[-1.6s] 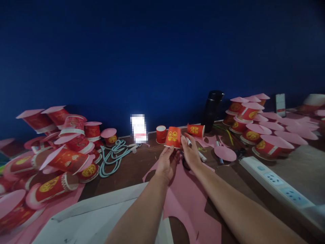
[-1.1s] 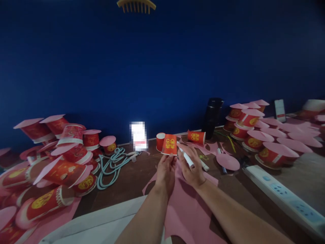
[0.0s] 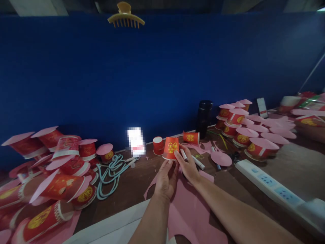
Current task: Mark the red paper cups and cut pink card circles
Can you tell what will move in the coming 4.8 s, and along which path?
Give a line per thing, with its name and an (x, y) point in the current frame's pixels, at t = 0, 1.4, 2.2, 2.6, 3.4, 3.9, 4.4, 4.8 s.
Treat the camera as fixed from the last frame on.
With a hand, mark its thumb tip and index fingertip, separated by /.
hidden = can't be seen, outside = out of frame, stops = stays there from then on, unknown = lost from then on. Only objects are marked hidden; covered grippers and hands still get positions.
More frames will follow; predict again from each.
right hand: (176, 151)/(178, 144) (175, 156)/(172, 153) (173, 157)/(172, 155) stops

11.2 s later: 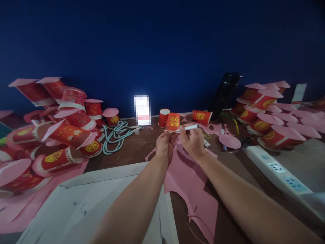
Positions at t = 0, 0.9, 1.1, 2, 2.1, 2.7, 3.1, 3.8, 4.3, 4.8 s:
red paper cup with gold characters: (173, 122) (174, 122) (174, 122) (174, 123) (175, 122) (174, 121) (182, 121) (171, 119) stops
white marker pen: (188, 128) (190, 127) (191, 126) (192, 126) (192, 125) (198, 126) (192, 126) (188, 130) stops
right hand: (181, 128)/(180, 129) (183, 127)/(182, 127) (183, 126)/(183, 126) (184, 125)/(184, 126) (184, 125)/(184, 127) (192, 121)/(190, 118) (185, 122)/(186, 119) (182, 130)/(178, 129) stops

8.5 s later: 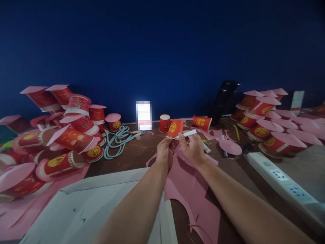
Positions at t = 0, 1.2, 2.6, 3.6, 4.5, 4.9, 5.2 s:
white marker pen: (187, 134) (189, 132) (192, 134) (194, 132) (187, 135) stops
left hand: (173, 137)/(172, 137) (172, 138)/(172, 138) (172, 137)/(172, 137) (182, 137)/(181, 138) (174, 136)/(174, 136) stops
right hand: (180, 135)/(180, 134) (181, 133)/(180, 133) (186, 130)/(186, 127) (188, 128)/(188, 124) (180, 136)/(178, 133) stops

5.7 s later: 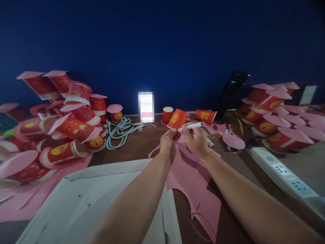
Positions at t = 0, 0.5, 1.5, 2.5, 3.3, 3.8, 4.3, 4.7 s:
red paper cup with gold characters: (177, 119) (175, 120) (176, 122) (177, 122) (177, 122) (178, 121) (182, 121) (184, 121)
right hand: (183, 126)/(182, 127) (182, 128)/(181, 128) (185, 126)/(184, 125) (186, 125)/(185, 124) (186, 124)/(185, 125) (186, 124)/(185, 127) (186, 122)/(190, 119) (189, 121)/(193, 118)

